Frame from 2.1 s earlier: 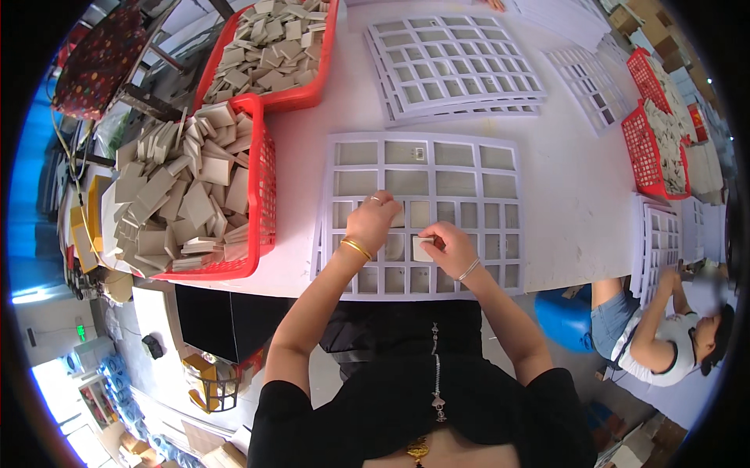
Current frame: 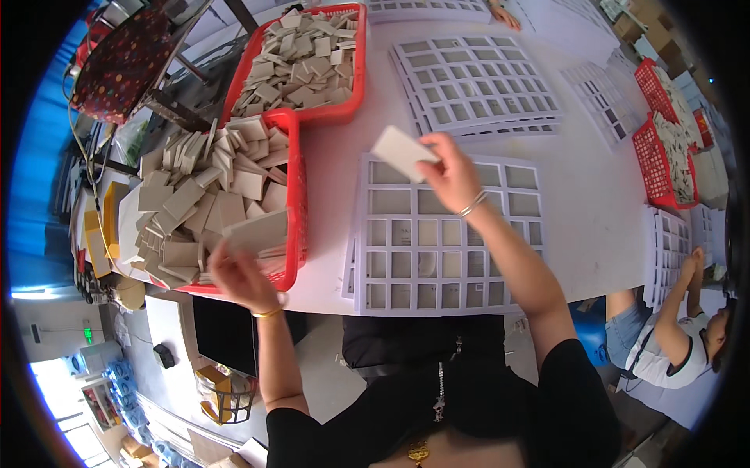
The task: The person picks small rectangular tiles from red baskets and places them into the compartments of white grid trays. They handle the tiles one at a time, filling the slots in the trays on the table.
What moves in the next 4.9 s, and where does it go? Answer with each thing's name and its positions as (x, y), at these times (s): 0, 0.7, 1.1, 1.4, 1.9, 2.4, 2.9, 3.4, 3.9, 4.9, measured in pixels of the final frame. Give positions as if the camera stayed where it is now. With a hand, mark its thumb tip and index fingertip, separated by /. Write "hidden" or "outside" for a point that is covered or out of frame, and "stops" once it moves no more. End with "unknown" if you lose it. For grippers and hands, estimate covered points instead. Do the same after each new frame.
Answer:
white grid tray: (451, 234) (451, 234) (451, 234) (451, 234) (451, 234) (451, 234) (451, 234) (451, 234) (454, 234) (594, 241)
large beige rectangular tile: (403, 153) (464, 164) (441, 172) stops
large beige rectangular tile: (255, 233) (438, 201) stops
small beige tile: hidden hidden hidden hidden hidden (305, 81) (416, 262) (420, 263) (420, 265) hidden
left hand: (239, 250)/(226, 243) (414, 206)/(408, 198) (411, 215)/(417, 209) (412, 216)/(420, 214) (339, 89)/(328, 79) (329, 76)/(317, 79) (413, 257)/(414, 250) (416, 275)/(429, 266) (364, 267)/(349, 248) (510, 262)/(512, 231)
right hand: (420, 162)/(423, 152) (471, 170)/(471, 156) (451, 168)/(449, 162) (443, 173)/(441, 168) (439, 191)/(436, 189) (436, 188)/(432, 188) (462, 216)/(459, 205) (536, 242)/(534, 233) (532, 259)/(540, 252) (656, 249)/(669, 248)

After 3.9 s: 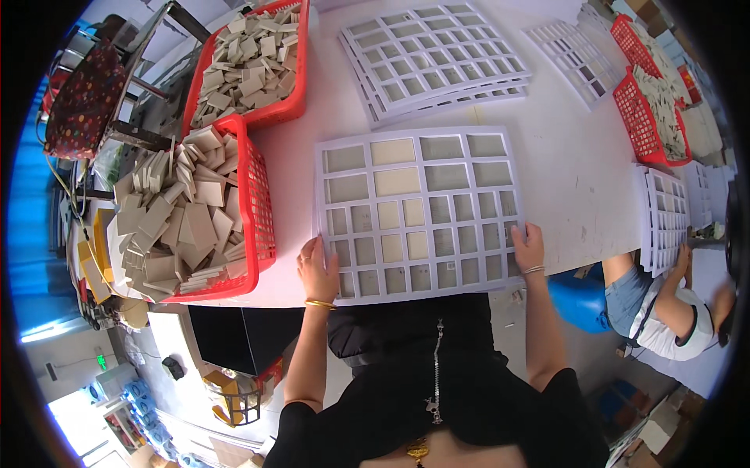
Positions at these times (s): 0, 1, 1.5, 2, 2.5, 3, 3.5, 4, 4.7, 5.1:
white grid tray: (421, 213) (580, 205) (583, 217) (583, 217) hidden hidden hidden hidden hidden hidden
large beige rectangular tile: hidden hidden hidden (169, 224) (176, 211) (369, 192) (388, 185) stops
left hand: (335, 256)/(318, 240) (479, 237)/(476, 205) (200, 239)/(183, 236) (174, 231)/(166, 229) (182, 236)/(163, 232) (351, 199)/(354, 184) (368, 185)/(373, 176) (378, 200)/(394, 189) (277, 75)/(247, 69) (277, 90)/(266, 74)
right hand: (513, 230)/(522, 222) (649, 210)/(664, 208) (274, 215)/(256, 195) (232, 234)/(228, 232) (406, 139)/(402, 128) (402, 151)/(396, 145) (408, 160)/(393, 160) (410, 161)/(393, 160) (409, 171)/(396, 165) (411, 175)/(396, 166)

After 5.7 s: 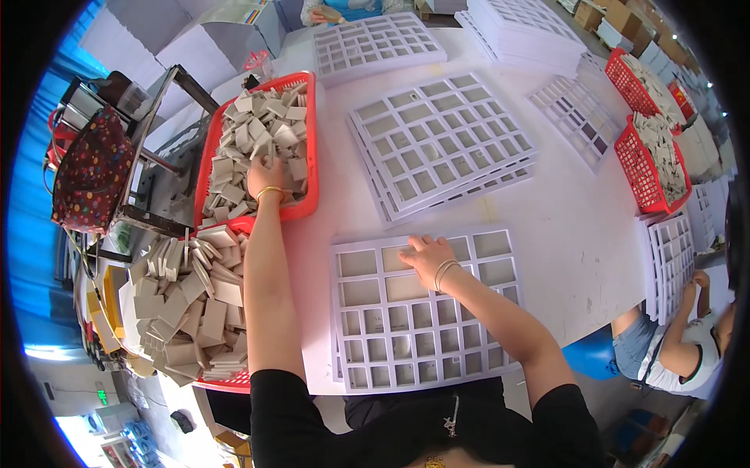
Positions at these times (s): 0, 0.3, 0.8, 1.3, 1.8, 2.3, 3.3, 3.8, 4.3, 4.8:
bunch of small beige tiles: (266, 154) (251, 156) (238, 158) (360, 220) (381, 298) (368, 315) (379, 328) (373, 337) (391, 346) (381, 354)
small beige tile: hidden hidden hidden hidden hidden hidden (381, 321) (424, 310) (422, 314) (420, 318)
small beige tile: hidden hidden hidden hidden hidden hidden hidden hidden (401, 336) (427, 339)
left hand: (273, 158)/(262, 158) (250, 155)/(255, 157) (244, 161)/(234, 163) (352, 213)/(355, 217) (364, 288)/(379, 282) (349, 308)/(360, 302) (373, 323)/(377, 325) (372, 332)/(370, 324) (392, 338)/(393, 332) (376, 349)/(375, 334)
right hand: (422, 268)/(405, 257) (421, 267)/(407, 258) (421, 265)/(406, 256) (402, 230)/(402, 208) (391, 289)/(393, 280) (397, 300)/(396, 293) (391, 312)/(390, 295) (429, 308)/(426, 296) (405, 344)/(398, 331) (433, 338)/(432, 332)

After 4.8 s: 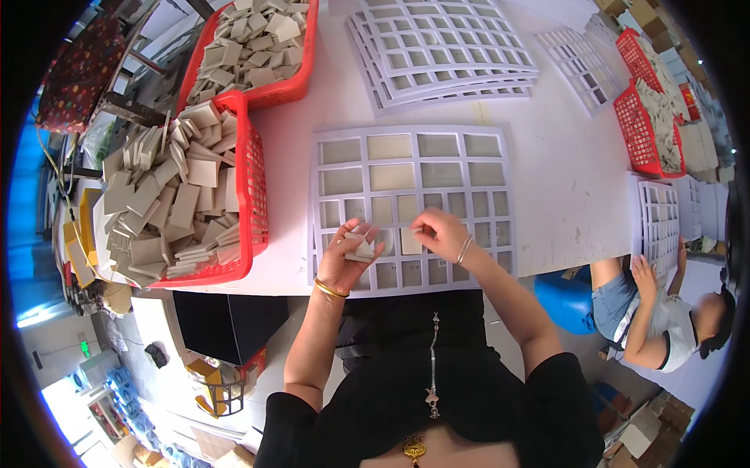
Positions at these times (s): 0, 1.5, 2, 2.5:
white grid tray: (412, 207) (412, 207) (414, 209) (446, 201)
left hand: (357, 238)/(357, 222) (331, 271)/(315, 253) (319, 264)/(309, 250) (347, 263)/(335, 246)
right hand: (418, 236)/(418, 229) (390, 242)/(393, 244) (504, 213)/(512, 205) (550, 217)/(548, 210)

